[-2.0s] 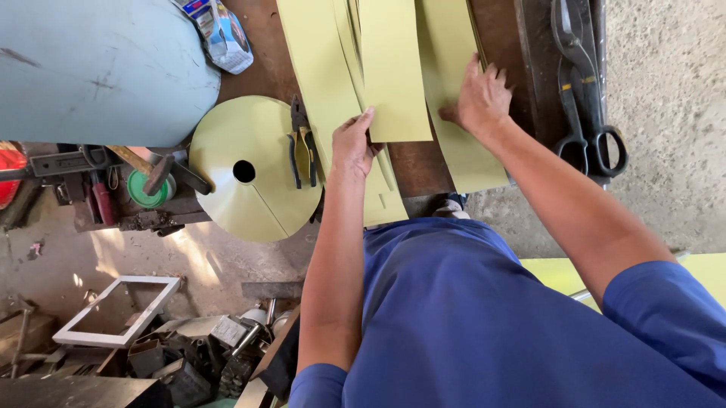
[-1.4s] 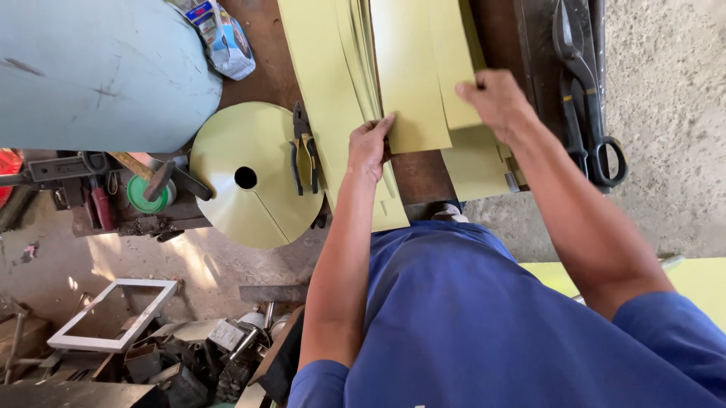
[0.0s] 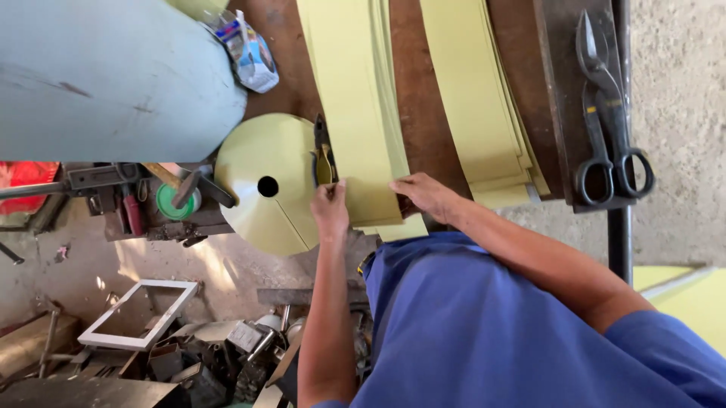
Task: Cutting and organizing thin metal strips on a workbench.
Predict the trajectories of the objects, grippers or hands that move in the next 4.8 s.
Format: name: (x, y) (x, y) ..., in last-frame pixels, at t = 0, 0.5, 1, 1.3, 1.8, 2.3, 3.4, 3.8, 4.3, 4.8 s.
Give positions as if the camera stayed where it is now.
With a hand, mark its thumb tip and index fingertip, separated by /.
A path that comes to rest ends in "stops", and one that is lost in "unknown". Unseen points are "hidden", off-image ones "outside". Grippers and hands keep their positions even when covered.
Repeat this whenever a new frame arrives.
yellow metal strip: (349, 111) (360, 93) (360, 93) (360, 93) (360, 93) (360, 93) (360, 93) hidden hidden hidden
yellow metal strip: (467, 88) (475, 84) (439, 88) (433, 95) (449, 96) (440, 97) (435, 70) (366, 93) (366, 86) (366, 86)
yellow metal strip: hidden hidden (496, 97) (489, 97) (456, 98) hidden hidden hidden hidden hidden
yellow metal strip: hidden hidden hidden hidden (496, 91) (496, 100) (441, 73) (371, 96) hidden hidden
yellow metal strip: hidden hidden hidden hidden hidden hidden hidden (479, 86) (479, 86) (436, 87)
left hand: (343, 182)/(338, 185) (461, 137)/(458, 143) (421, 132)/(419, 137) (423, 136)/(415, 142) (436, 133)/(422, 141) (421, 127)/(425, 129) (418, 84)/(415, 100) (372, 140)/(368, 160) (399, 141)/(388, 140) (423, 128)/(418, 132)
right hand: (392, 182)/(386, 189) (476, 170)/(495, 135) (516, 139)/(529, 134) (496, 146)/(524, 132) (506, 139)/(518, 132) (502, 129)/(511, 127) (463, 114)/(466, 119) (409, 169)/(408, 172) (445, 164)/(460, 153) (500, 140)/(515, 126)

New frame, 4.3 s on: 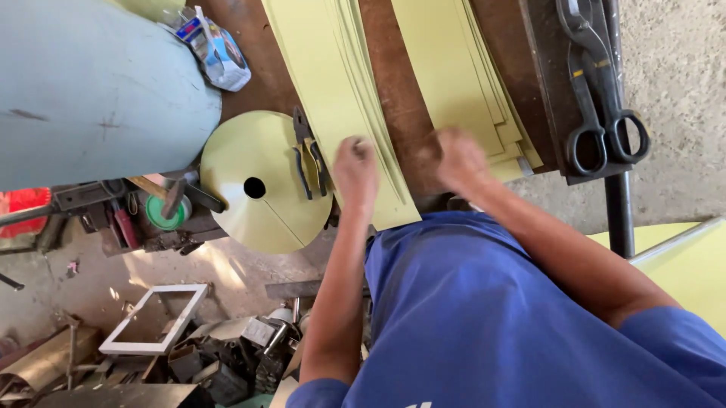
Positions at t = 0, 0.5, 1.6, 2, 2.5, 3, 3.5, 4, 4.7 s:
yellow metal strip: (442, 74) (401, 78) (329, 74) (323, 103) (323, 90) (323, 90) (323, 90) (323, 90) hidden
yellow metal strip: hidden (455, 65) (338, 77) (328, 105) hidden hidden hidden hidden hidden
yellow metal strip: hidden hidden hidden (442, 67) (447, 64) (432, 67) (405, 63) (416, 71) (348, 93)
yellow metal strip: hidden hidden hidden hidden hidden hidden (471, 83) (469, 75) (360, 92)
left hand: (370, 140)/(360, 140) (396, 120)/(393, 124) (314, 93)/(320, 124) (340, 161)/(332, 172) (438, 108)/(433, 113) (414, 109)/(410, 114) (392, 104)/(396, 109) (412, 119)/(410, 127) (335, 98)/(340, 122)
right hand: (422, 157)/(436, 142) (475, 123)/(489, 106) (383, 145)/(395, 147) (389, 191)/(400, 195) (483, 121)/(505, 102) (477, 123)/(473, 122) (489, 113)/(501, 105) (499, 101)/(503, 99) (402, 126)/(417, 131)

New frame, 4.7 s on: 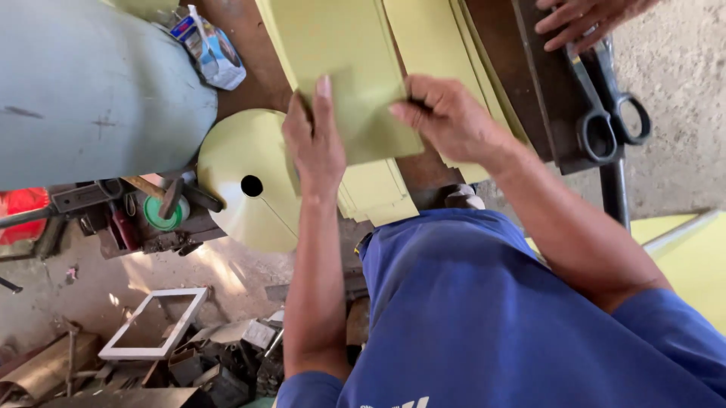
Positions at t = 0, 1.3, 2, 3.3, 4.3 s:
yellow metal strip: (340, 77) (322, 106) (331, 80) (331, 80) hidden
yellow metal strip: (354, 79) (348, 104) hidden hidden hidden
yellow metal strip: hidden (445, 80) (446, 74) (411, 74) (325, 90)
left hand: (329, 85)/(334, 111) (334, 159)/(316, 169) (411, 149)/(405, 129) (401, 116)/(407, 122) (340, 154)/(341, 168)
right hand: (396, 113)/(411, 119) (384, 151)/(400, 163) (484, 137)/(505, 117) (466, 111)/(466, 112) (375, 163)/(373, 164)

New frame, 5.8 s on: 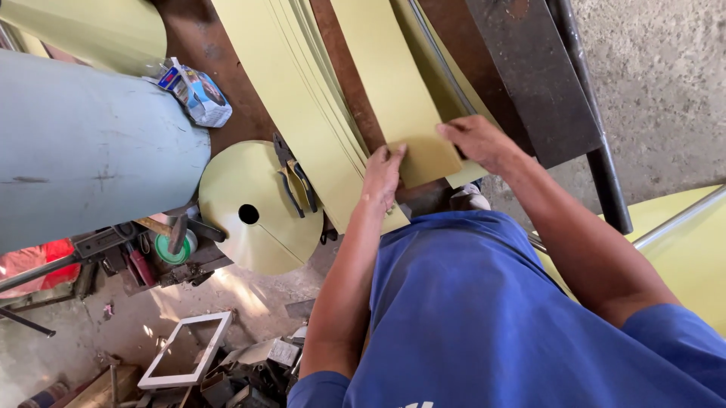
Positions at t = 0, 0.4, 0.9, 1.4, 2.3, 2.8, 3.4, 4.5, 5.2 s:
yellow metal strip: (392, 91) (273, 129) (267, 154) (282, 120) (282, 120) (282, 120) hidden hidden hidden
yellow metal strip: hidden (387, 106) (387, 106) (425, 98) (358, 119) (350, 125) (306, 137) (295, 142) (309, 148)
gray-backed metal strip: hidden hidden hidden hidden (423, 92) (423, 92) (423, 92) (400, 103) (409, 113)
left hand: (400, 144)/(399, 148) (292, 137)/(308, 156) (322, 193)/(319, 203) (442, 159)/(440, 172) (354, 157)/(357, 182) (342, 156)/(348, 181) (321, 175)/(324, 191) (331, 192)/(330, 208) (339, 203)/(330, 212)
right hand: (438, 133)/(442, 138) (348, 149)/(365, 148) (363, 196)/(370, 193) (463, 158)/(477, 142) (445, 147)/(470, 130) (448, 157)/(484, 119) (442, 174)/(461, 134) (452, 167)/(465, 159) (431, 184)/(463, 127)

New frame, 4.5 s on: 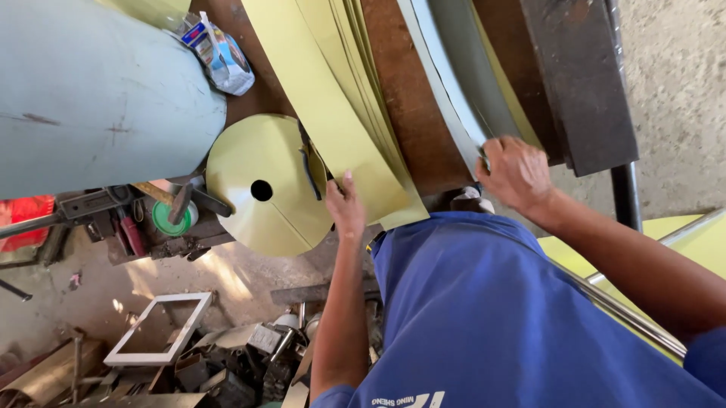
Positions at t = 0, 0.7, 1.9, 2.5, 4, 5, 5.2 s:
yellow metal strip: (323, 113) (333, 124) (318, 80) stops
gray-backed metal strip: (440, 85) (441, 99) (447, 95) (199, 141) hidden hidden hidden
gray-backed metal strip: hidden hidden (499, 71) (499, 71) (423, 80) (451, 55) (445, 66)
left hand: (348, 173)/(344, 191) (355, 186)/(343, 195) (426, 127)/(401, 99) (58, 277)/(70, 224) (438, 132)/(405, 128) (442, 99)/(410, 129) (432, 106)/(409, 126)
right hand: (481, 159)/(494, 153) (451, 176)/(491, 121) (487, 117)/(487, 120) (387, 128)/(381, 68) (466, 138)/(481, 130) (456, 122)/(465, 118) (474, 106)/(490, 95)

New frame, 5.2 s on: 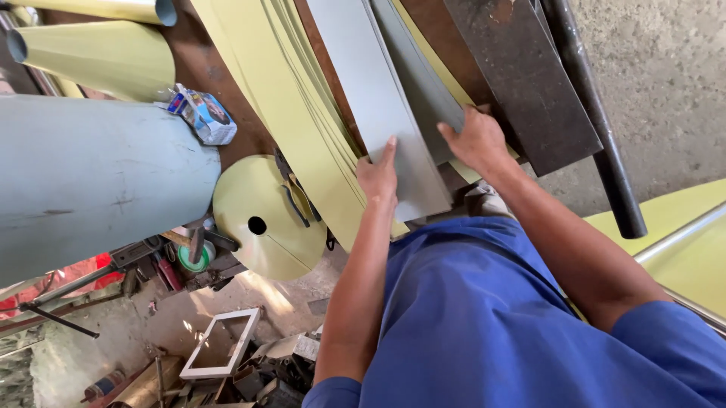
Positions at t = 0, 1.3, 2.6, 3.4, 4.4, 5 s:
yellow metal strip: hidden (421, 115) (413, 61) (426, 122) (410, 130) (321, 150)
left hand: (394, 134)/(383, 152) (346, 62)/(337, 37) outside/(286, 24) (446, 191)/(444, 201) (409, 164)/(415, 164) (331, 203)/(337, 220)
right hand: (438, 126)/(456, 109) (476, 83)/(487, 65) (426, 78)/(451, 88) (490, 214)/(508, 208) (453, 182)/(449, 186) (367, 221)/(373, 221)

